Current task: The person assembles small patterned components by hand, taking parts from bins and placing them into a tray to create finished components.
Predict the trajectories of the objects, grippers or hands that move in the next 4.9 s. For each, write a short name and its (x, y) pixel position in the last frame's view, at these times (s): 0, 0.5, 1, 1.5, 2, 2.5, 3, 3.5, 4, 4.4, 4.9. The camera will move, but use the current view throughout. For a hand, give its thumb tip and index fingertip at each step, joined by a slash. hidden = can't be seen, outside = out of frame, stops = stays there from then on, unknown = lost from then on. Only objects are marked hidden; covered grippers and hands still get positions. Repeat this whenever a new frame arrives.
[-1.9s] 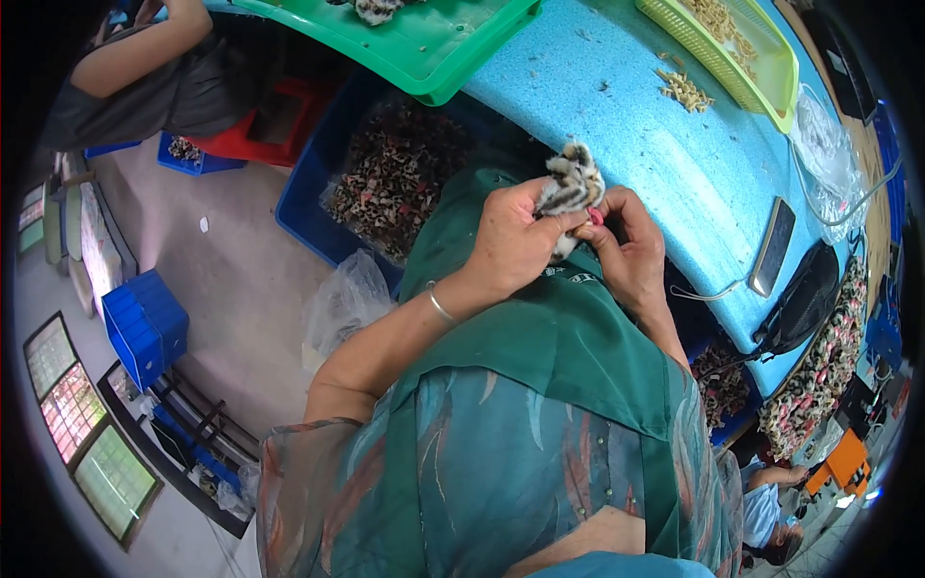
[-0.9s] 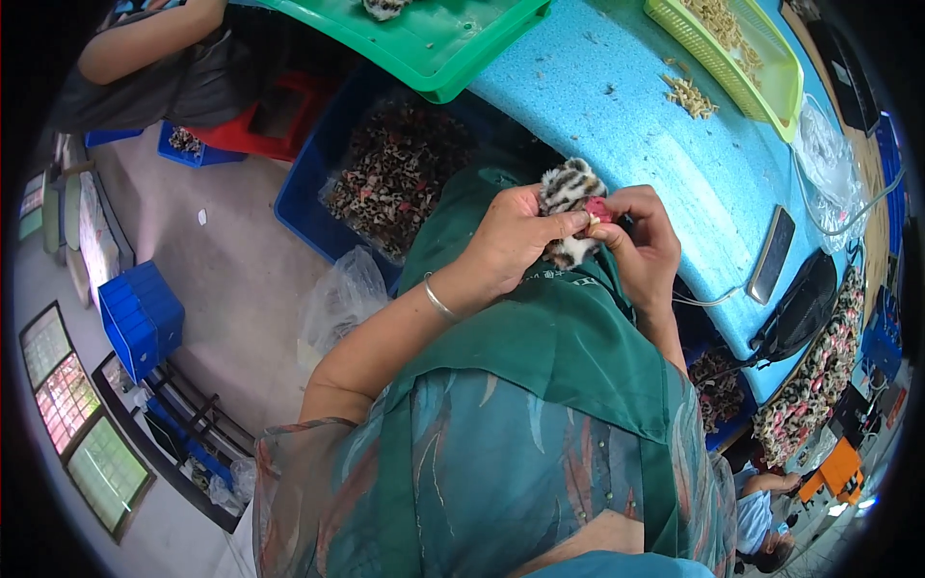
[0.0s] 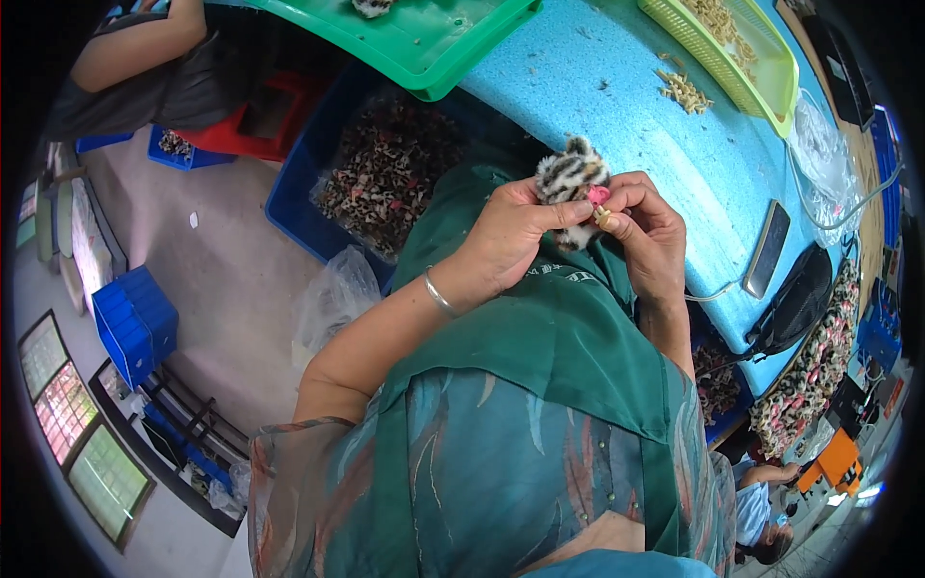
leopard-print plush piece with pink patch: (572, 191) (570, 186) (567, 177) (572, 174) (564, 202) (558, 181) (579, 212) (578, 196) (574, 227) (551, 207) hidden
left hand: (586, 204)/(594, 186) (584, 207)/(589, 194) (586, 193)/(588, 184) (573, 187)/(577, 173) (574, 190)/(581, 179) (570, 195)/(573, 180) (590, 214)/(598, 206) (585, 202)/(576, 141) (586, 223)/(577, 207) (565, 228)/(561, 228) (386, 187)/(341, 155)
right hand: (601, 217)/(606, 210) (595, 213)/(602, 207) (586, 207)/(597, 202) (585, 196)/(595, 187) (591, 202)/(593, 192) (577, 201)/(586, 191) (603, 217)/(606, 205) (602, 215)/(605, 206) (589, 199)/(591, 190) (560, 191)/(565, 180) outside

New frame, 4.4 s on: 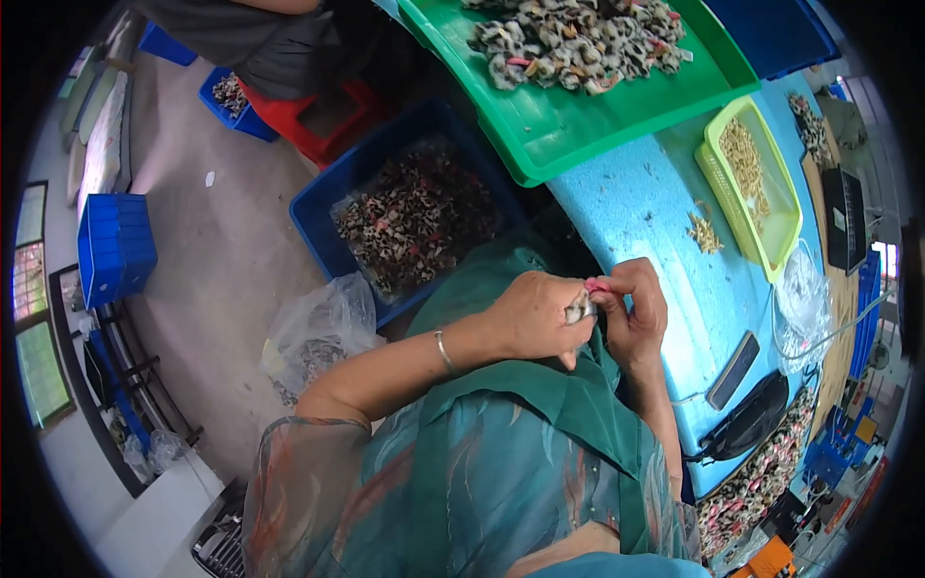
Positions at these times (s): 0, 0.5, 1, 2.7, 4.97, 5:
leopard-print plush piece with pink patch: hidden (592, 68) (637, 151) (599, 300) (588, 280) (589, 282)
left hand: (589, 321)/(584, 321) (437, 236)/(411, 192) (559, 219)/(553, 179) (575, 308)/(605, 297) (596, 279)/(596, 265) (596, 274)/(599, 268)
right hand: (593, 291)/(601, 284) (575, 83)/(585, 73) (673, 157)/(660, 141) (614, 264)/(611, 263) (619, 295)/(611, 295) (616, 297)/(608, 298)

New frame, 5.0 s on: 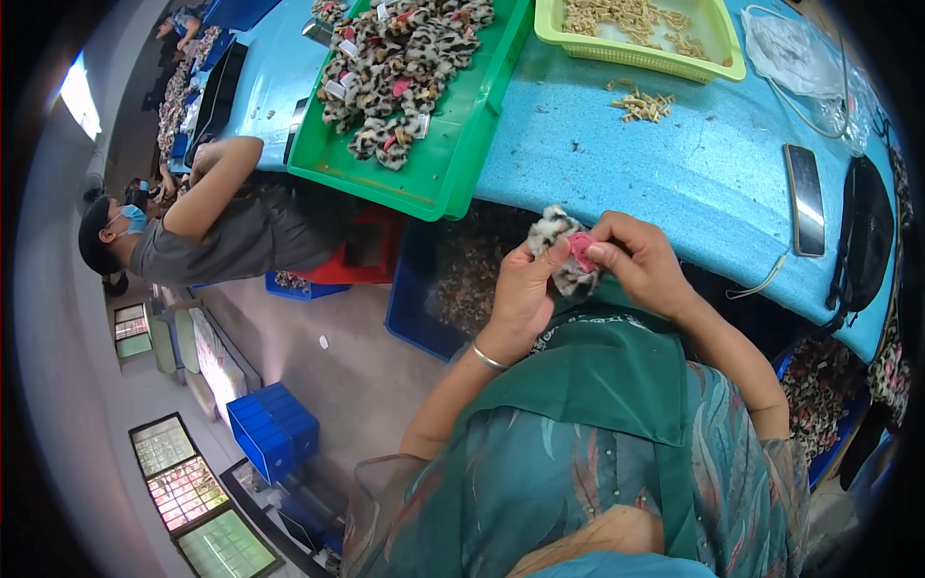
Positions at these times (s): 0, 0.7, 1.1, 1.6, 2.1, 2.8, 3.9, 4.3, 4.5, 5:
leopard-print plush piece with pink patch: (564, 249) (582, 263) (580, 244) (579, 236) (584, 243) (601, 259) (585, 237) (587, 245) (587, 237) (595, 255)
small tan peg: hidden hidden hidden (631, 171) (625, 227) (626, 254) (613, 252) (615, 249) (616, 255) (621, 258)
left hand: (563, 237)/(568, 229) (595, 267)/(596, 251) (586, 235)/(589, 224) (582, 222)/(587, 217) (591, 228)/(597, 224) (614, 254)/(617, 240) (604, 244)/(609, 233) (599, 244)/(604, 233) (598, 245)/(604, 232) (606, 257)/(613, 242)
right hand: (592, 242)/(594, 247) (577, 222)/(584, 224) (627, 140)/(623, 124) (635, 175)/(638, 168) (628, 233)/(624, 221) (631, 263)/(629, 241) (619, 257)/(617, 242) (624, 252)/(622, 242) (624, 256)/(623, 245) (627, 258)/(624, 253)

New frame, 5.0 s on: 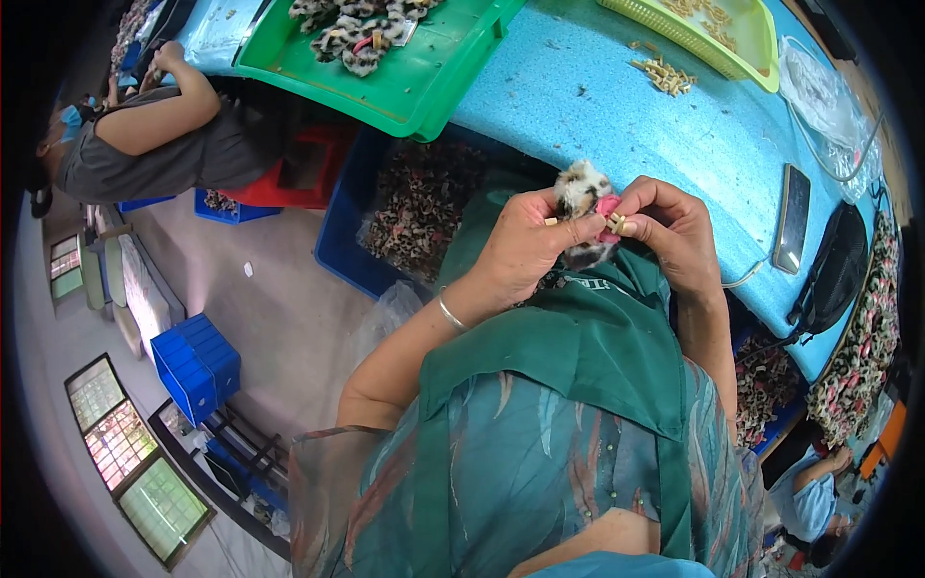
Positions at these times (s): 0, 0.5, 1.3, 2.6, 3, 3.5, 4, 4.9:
leopard-print plush piece with pink patch: (585, 211) (584, 206) (579, 201) (584, 195) (576, 181) (573, 189) (570, 202) (539, 190)
small tan peg: (614, 221) (609, 224) (606, 215) (611, 213) (599, 203) hidden hidden hidden
small tan peg: (551, 221) (551, 222) (549, 226) (553, 213) (540, 222) (541, 231) (542, 240) hidden
left hand: (600, 216)/(607, 201) (599, 214)/(602, 203) (590, 214)/(593, 206) (599, 200)/(606, 195) (589, 206)/(591, 195) (574, 215)/(575, 205) (574, 222)/(572, 215) (533, 216)/(533, 198)
right hand: (622, 222)/(619, 216) (620, 225)/(620, 215) (606, 217)/(609, 203) (619, 212)/(620, 205) (603, 201)/(608, 185) (594, 218)/(599, 204) (589, 230)/(597, 216) (562, 236)/(569, 230)

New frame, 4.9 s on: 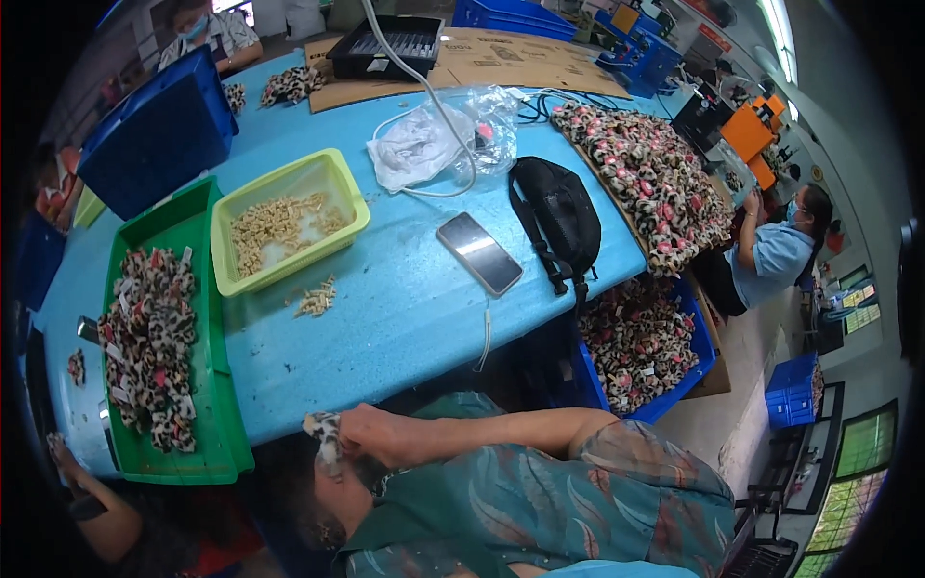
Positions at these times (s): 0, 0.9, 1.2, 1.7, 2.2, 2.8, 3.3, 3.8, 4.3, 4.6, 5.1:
leopard-print plush piece with pink patch: (327, 439) (354, 423) (349, 425) (360, 428) (348, 428) (350, 421) stops
left hand: (344, 452)/(336, 442) (359, 419)/(355, 405) (357, 424)/(354, 414) (366, 428)/(361, 414) (359, 427)/(355, 416) (367, 429)/(361, 419) (364, 434)/(357, 422) (368, 441)/(360, 431) (381, 440)/(374, 434) (368, 439)/(362, 432) (366, 441)/(360, 434)
right hand: (359, 452)/(356, 447) (367, 415)/(367, 409) (363, 421)/(362, 413) (376, 422)/(370, 412) (372, 428)/(360, 412) (375, 417)/(365, 406) (371, 425)/(362, 410) (375, 433)/(373, 419) stops

